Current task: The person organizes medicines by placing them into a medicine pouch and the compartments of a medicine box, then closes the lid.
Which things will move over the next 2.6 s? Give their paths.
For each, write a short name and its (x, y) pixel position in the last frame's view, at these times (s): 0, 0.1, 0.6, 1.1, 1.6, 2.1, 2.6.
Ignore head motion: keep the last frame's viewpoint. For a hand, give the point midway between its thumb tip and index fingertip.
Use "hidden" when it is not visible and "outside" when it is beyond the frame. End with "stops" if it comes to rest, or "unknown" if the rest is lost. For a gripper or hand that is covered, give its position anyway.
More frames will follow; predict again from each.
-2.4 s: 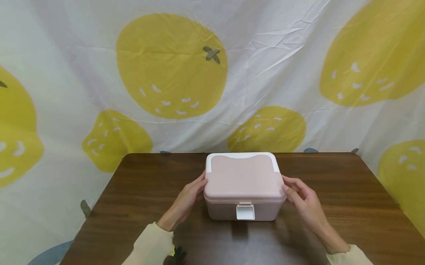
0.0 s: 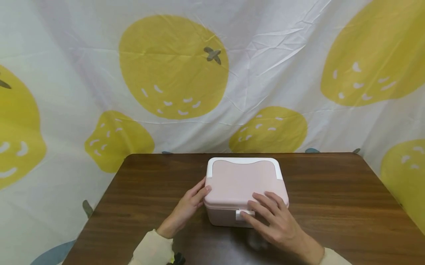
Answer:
right hand: (247, 211) (247, 211) (246, 207) (258, 197) stops

